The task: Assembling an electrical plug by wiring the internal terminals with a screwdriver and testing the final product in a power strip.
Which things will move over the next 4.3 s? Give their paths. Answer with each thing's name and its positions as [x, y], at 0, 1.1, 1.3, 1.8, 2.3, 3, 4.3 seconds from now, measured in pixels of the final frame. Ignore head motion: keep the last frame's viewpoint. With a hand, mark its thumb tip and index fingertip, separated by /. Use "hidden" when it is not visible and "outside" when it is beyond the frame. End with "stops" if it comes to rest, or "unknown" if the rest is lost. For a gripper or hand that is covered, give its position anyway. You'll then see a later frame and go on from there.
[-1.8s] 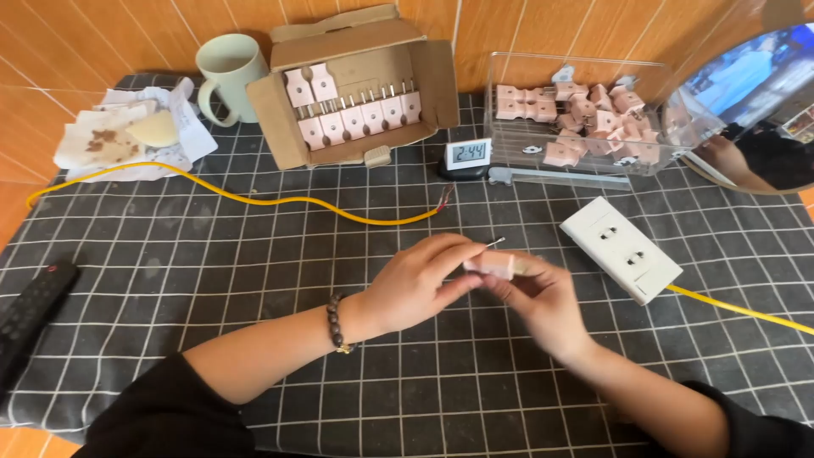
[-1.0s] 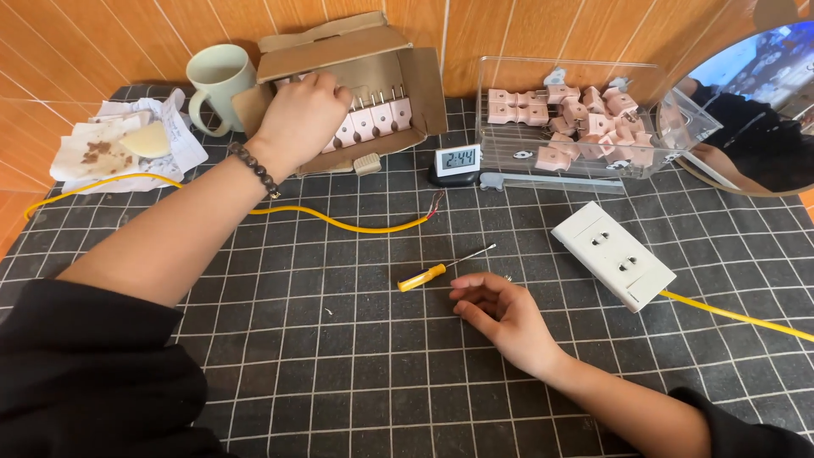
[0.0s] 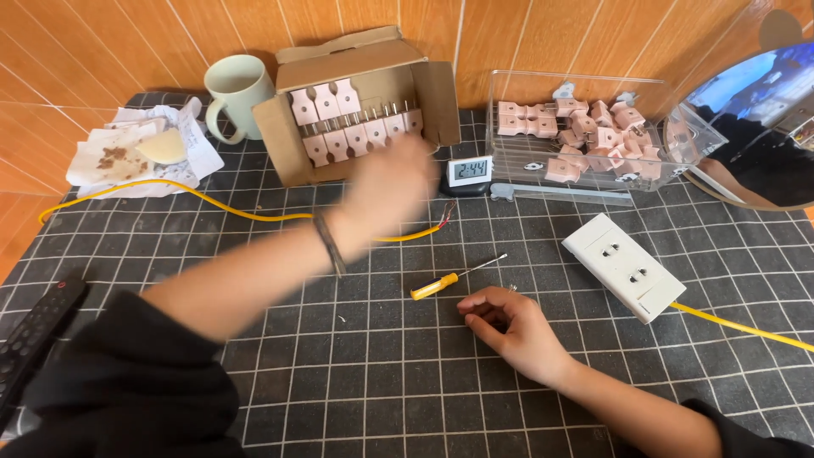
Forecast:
yellow-handled screwdriver: [455, 276] [455, 276] [455, 276] [455, 276] [437, 265] [415, 257] [427, 277]
pink two-pin plug: [511, 126] [511, 126] [511, 126] [521, 115] [509, 246] [501, 275] [505, 273]
left hand: [416, 188]/[416, 187] outside outside [420, 350]/[427, 318] [419, 308]/[410, 291] [403, 271]/[409, 264] [409, 285]/[430, 262]
right hand: [469, 318]/[460, 309] [539, 116]/[527, 105] [511, 136]/[503, 108] [513, 128]/[522, 108] [508, 253]/[500, 238] [519, 274]/[485, 254] [501, 285]/[496, 259]

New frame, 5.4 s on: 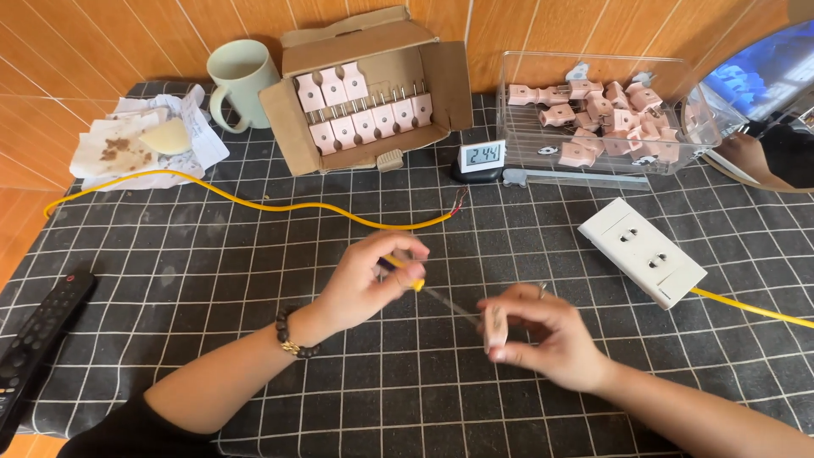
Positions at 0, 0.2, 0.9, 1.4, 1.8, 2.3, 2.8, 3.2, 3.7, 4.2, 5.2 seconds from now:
yellow-handled screwdriver: [418, 284] [435, 269] [438, 271] [438, 266] [437, 263] [436, 263] [435, 269] [435, 266] [437, 263] [435, 266] [429, 262]
pink two-pin plug: [495, 327] [519, 276] [513, 259] [511, 259] [511, 261] [510, 262] [509, 261] [510, 261] [512, 261] [513, 261] [542, 247]
left hand: [417, 268]/[425, 258] [419, 271]/[433, 267] [429, 277]/[442, 256] [427, 272]/[441, 252] [428, 271]/[438, 254] [423, 263]/[435, 254] [425, 262]/[434, 251] [427, 268]/[435, 250] [428, 271]/[438, 250] [423, 262]/[434, 256] [424, 267]/[428, 255]
right hand: [494, 353]/[485, 309] [509, 294]/[506, 265] [511, 268]/[514, 236] [506, 267]/[507, 237] [505, 267]/[504, 240] [507, 267]/[503, 241] [507, 265]/[502, 240] [505, 267]/[503, 240] [505, 268]/[504, 244] [505, 269]/[506, 244] [522, 265]/[521, 239]

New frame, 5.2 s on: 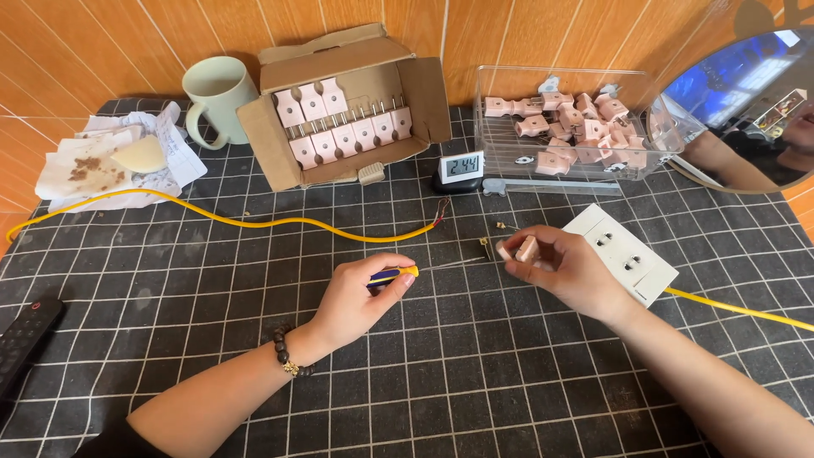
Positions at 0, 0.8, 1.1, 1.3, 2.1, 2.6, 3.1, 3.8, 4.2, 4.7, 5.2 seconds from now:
yellow-handled screwdriver: [415, 271] [419, 270] [421, 270] [421, 269] [421, 269] [422, 271] [432, 288] [460, 292] stops
pink two-pin plug: [524, 252] [530, 234] [556, 215] [559, 214] [562, 213] [556, 218] [554, 216] [561, 216] stops
white power strip: [623, 254] [623, 254] [644, 248] [647, 246] [655, 250] [641, 248] stops
left hand: [410, 276]/[414, 264] [410, 277]/[416, 265] [410, 277]/[415, 265] [410, 277]/[414, 265] [412, 277]/[417, 264] [413, 278]/[418, 266] [419, 298]/[428, 285] [470, 264]/[488, 223] [539, 196]/[570, 164] [525, 216]/[568, 174] [450, 262]/[487, 226]
right hand: [506, 270]/[503, 244] [529, 248]/[534, 225] [556, 226]/[561, 201] [563, 210]/[581, 175] [563, 200]/[567, 191] [561, 207]/[564, 199] [559, 210]/[566, 196] [502, 288]/[499, 281] [501, 290]/[500, 284] [508, 279]/[504, 271] [538, 235]/[541, 205]

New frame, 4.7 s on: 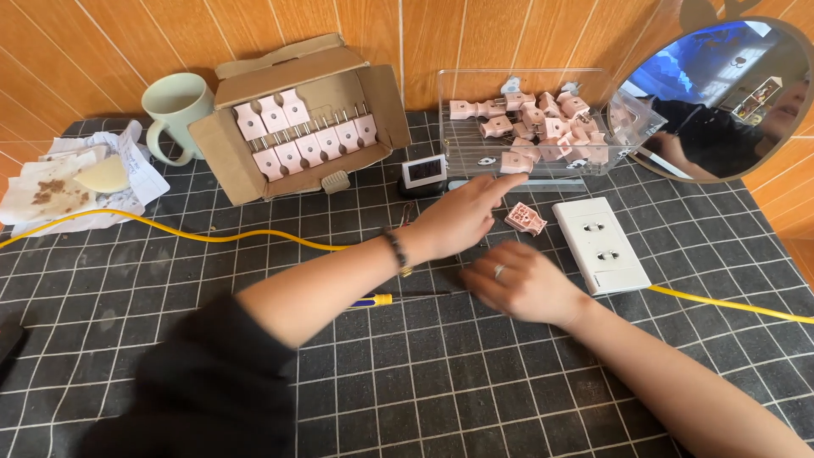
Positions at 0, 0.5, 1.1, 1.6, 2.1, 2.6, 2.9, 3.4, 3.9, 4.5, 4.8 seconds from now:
yellow-handled screwdriver: [388, 299] [388, 299] [377, 308] [355, 298] [343, 282] [354, 271] [358, 269] [373, 293] [373, 291] [382, 296] [384, 299]
metal plug prong: [472, 228] [472, 228] [472, 228] [481, 231] [495, 224] [483, 274] [481, 282] [470, 265] [468, 267] [469, 275] [468, 277]
left hand: [488, 219]/[525, 176] [412, 269]/[446, 231] [375, 306]/[397, 295] [377, 297]/[383, 276] [375, 283]/[383, 274] [374, 287]/[376, 262] [374, 286]/[377, 263] [379, 300]/[390, 283] [373, 297]/[388, 285] [371, 303]/[394, 304] [374, 304]/[394, 308]
right hand: [472, 283]/[469, 275] [503, 237]/[504, 207] [479, 258]/[474, 240] [490, 241]/[490, 230] [505, 230]/[504, 227] [488, 277]/[480, 270] [491, 285]/[486, 280] [478, 262]/[474, 259] [474, 272]/[468, 264] [473, 276]/[467, 274] [473, 279]/[467, 276]

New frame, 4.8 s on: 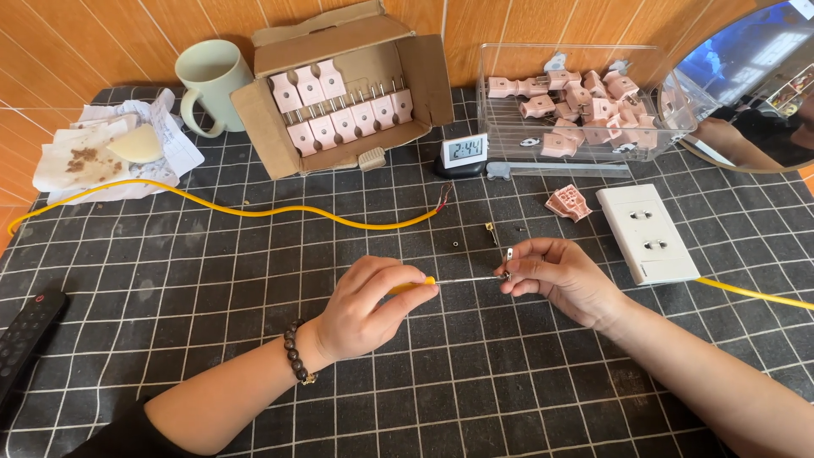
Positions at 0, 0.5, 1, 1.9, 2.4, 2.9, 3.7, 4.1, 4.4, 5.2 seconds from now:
metal plug prong: [507, 262] [512, 258] [507, 261] [507, 260] [522, 238] [510, 252] [506, 266] [505, 272] [501, 282] [508, 271]
yellow electrical cable: [246, 212] [246, 212] [246, 212] [246, 212] [246, 212] [248, 219] [269, 251] [268, 252] [266, 250] [280, 273]
left hand: [415, 286]/[437, 291] [421, 289]/[436, 265] [413, 273]/[424, 269] [417, 273]/[426, 266] [426, 299]/[431, 290] [407, 246]/[413, 229] [432, 302]/[452, 296] [427, 305]/[447, 297] [425, 303]/[446, 297] [431, 298]/[438, 291]
right hand: [511, 264]/[503, 262] [513, 265]/[510, 259] [508, 265]/[506, 259] [507, 263]/[505, 258] [524, 238]/[522, 234] [510, 253]/[509, 251] [509, 266]/[506, 263] [508, 272]/[503, 267] [505, 278]/[501, 274] [510, 267]/[503, 266]

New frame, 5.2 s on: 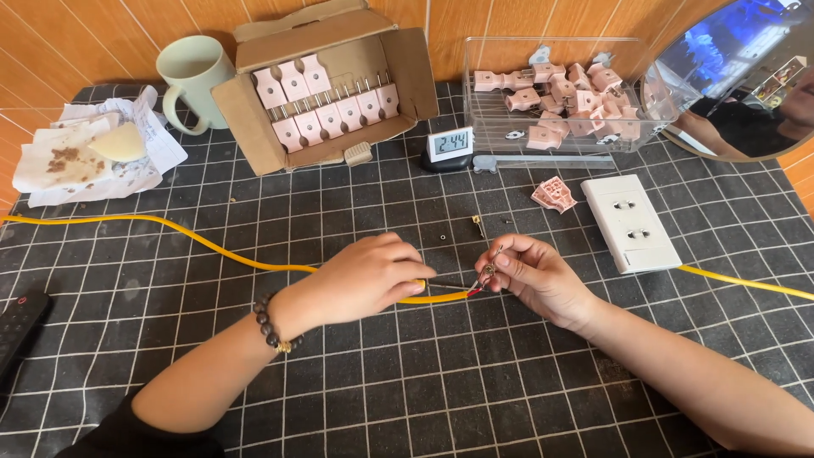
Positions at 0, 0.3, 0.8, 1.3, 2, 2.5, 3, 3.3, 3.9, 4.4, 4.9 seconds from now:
yellow-handled screwdriver: [424, 282] [412, 280] [415, 256] [416, 268] [416, 271] [417, 264] [426, 265] [426, 265] [428, 287] [423, 284] [426, 296]
metal plug prong: [493, 261] [491, 261] [498, 258] [490, 262] [486, 266] [483, 265] [485, 262] [488, 257] [504, 234] [481, 233] [490, 240]
yellow electrical cable: [265, 266] [262, 268] [257, 260] [258, 261] [258, 260] [255, 264] [256, 261] [258, 260] [262, 246] stops
left hand: [417, 289]/[424, 282] [391, 284]/[413, 276] [399, 263]/[414, 251] [406, 270]/[414, 268] [410, 271]/[416, 270] [409, 272]/[417, 259] [410, 276]/[419, 261] [414, 275]/[419, 275] [416, 287]/[418, 275] [421, 281]/[428, 263] [426, 291]/[434, 272]
right hand: [495, 257]/[489, 256] [495, 257]/[487, 257] [498, 258]/[494, 252] [495, 262]/[492, 257] [490, 266]/[488, 261] [487, 264]/[487, 261] [490, 261]/[490, 259] [491, 257]/[490, 257] [513, 230]/[508, 226] [503, 243]/[476, 236] [495, 246]/[487, 246]

